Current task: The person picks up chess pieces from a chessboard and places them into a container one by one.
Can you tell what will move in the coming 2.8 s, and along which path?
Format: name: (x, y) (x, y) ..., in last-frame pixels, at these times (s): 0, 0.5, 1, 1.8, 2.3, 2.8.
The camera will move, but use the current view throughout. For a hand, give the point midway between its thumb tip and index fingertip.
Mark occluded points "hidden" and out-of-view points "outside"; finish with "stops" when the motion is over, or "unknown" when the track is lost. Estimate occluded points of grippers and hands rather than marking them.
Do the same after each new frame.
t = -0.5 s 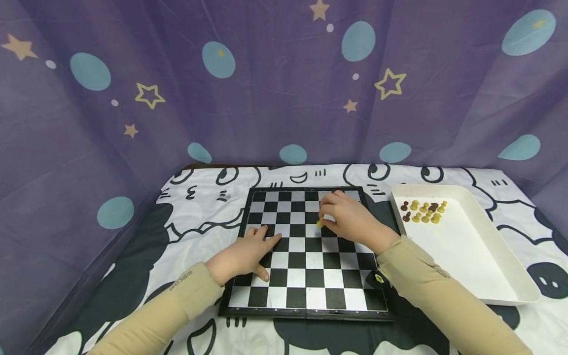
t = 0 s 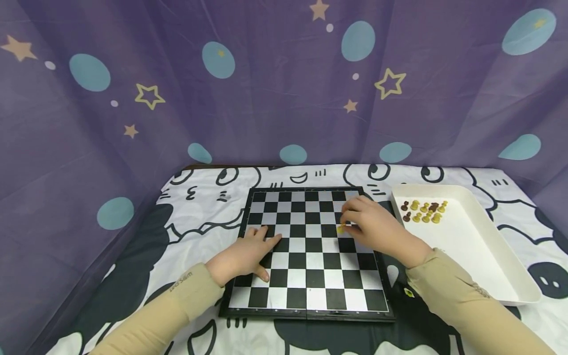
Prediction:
small yellow chess piece: (341, 230) (373, 222) (411, 210) (447, 211) (448, 218) (446, 219)
right hand: (336, 229) (369, 221) (408, 210) (444, 210) (444, 216) (442, 217)

